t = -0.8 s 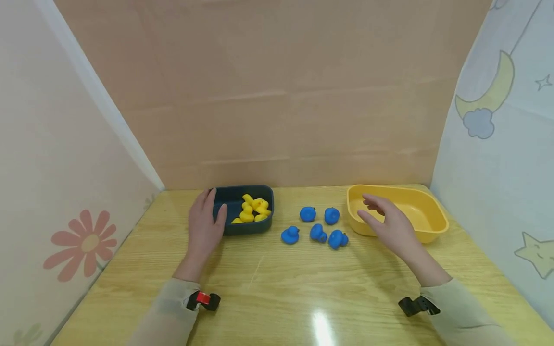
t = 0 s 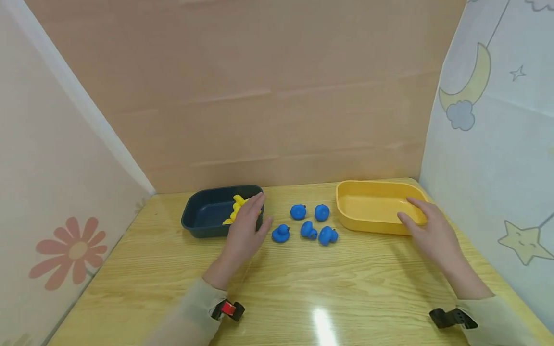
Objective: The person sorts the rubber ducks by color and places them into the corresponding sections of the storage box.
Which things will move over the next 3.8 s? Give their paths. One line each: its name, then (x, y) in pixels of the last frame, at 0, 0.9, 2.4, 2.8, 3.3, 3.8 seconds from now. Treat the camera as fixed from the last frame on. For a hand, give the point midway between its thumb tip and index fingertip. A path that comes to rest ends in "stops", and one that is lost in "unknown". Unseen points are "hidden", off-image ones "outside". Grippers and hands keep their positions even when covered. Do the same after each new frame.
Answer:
blue rubber duck: (280, 234) (282, 233) (282, 230) (301, 215) (325, 203) (339, 199)
left hand: (272, 209) (290, 229) (289, 232) (307, 217) (331, 202) (346, 199)
right hand: (411, 206) (432, 207) (422, 202) (421, 203) unknown

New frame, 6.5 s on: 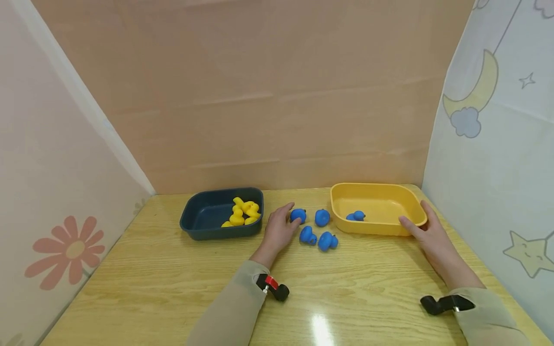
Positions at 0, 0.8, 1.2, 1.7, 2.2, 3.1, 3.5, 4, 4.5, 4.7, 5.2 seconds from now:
blue rubber duck: (298, 216) (298, 216) (298, 218) (300, 213) (315, 205) (344, 210) stops
left hand: (302, 212) (303, 214) (304, 217) (305, 214) (320, 204) (347, 202) (334, 198) (326, 203) (325, 208) (326, 210) (326, 213)

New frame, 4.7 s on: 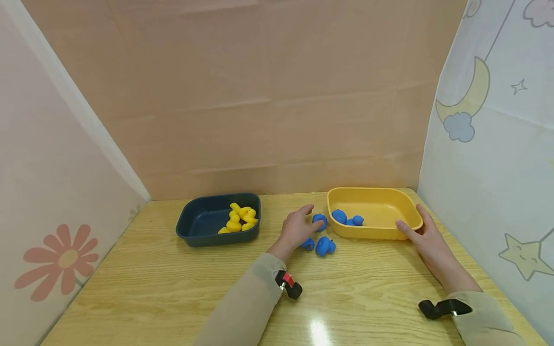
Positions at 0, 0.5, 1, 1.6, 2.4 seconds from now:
blue rubber duck: (319, 223) (319, 223) (320, 223) (317, 217) (327, 205)
left hand: (323, 214) (324, 217) (324, 219) (319, 214) (331, 203)

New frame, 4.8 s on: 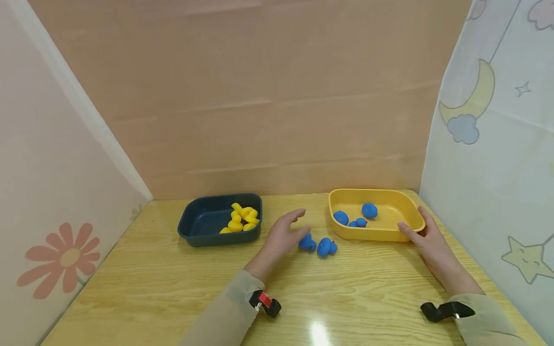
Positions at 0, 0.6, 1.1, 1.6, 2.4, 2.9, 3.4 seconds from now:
blue rubber duck: (307, 243) (307, 243) (307, 242) (307, 241) (307, 232) (316, 217) (331, 209)
left hand: (313, 220) (314, 236) (314, 241) (313, 242) (313, 231) (321, 216) (336, 210)

